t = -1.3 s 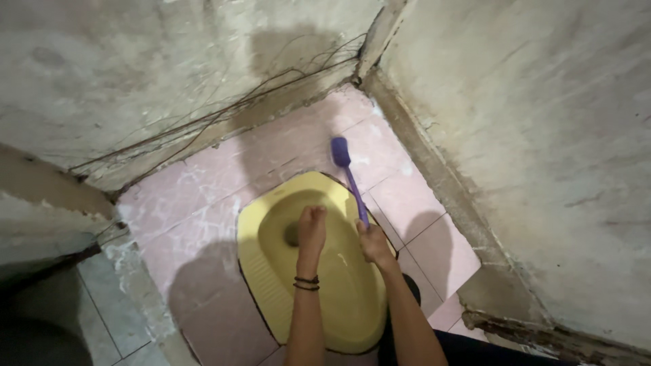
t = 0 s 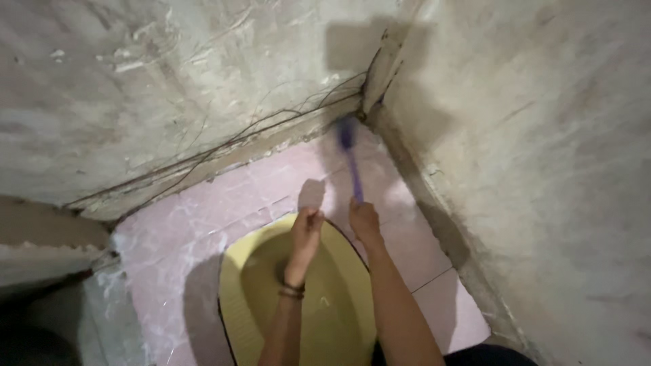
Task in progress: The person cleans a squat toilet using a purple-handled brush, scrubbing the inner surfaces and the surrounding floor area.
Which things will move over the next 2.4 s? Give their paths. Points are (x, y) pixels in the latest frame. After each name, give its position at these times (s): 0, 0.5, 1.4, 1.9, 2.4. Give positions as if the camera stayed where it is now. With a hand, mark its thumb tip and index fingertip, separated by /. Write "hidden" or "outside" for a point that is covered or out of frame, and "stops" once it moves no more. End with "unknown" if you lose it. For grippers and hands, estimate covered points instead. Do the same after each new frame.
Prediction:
purple toilet brush: (352, 163) (320, 169) (308, 178) (358, 184) (381, 225)
left hand: (320, 215)/(320, 216) (305, 209)/(305, 214) (281, 232)/(287, 234) (293, 230)/(296, 236) (326, 225)/(325, 226)
right hand: (351, 194)/(351, 214) (324, 214)/(326, 224) (319, 219)/(325, 235) (350, 225)/(349, 245) (362, 269)/(362, 282)

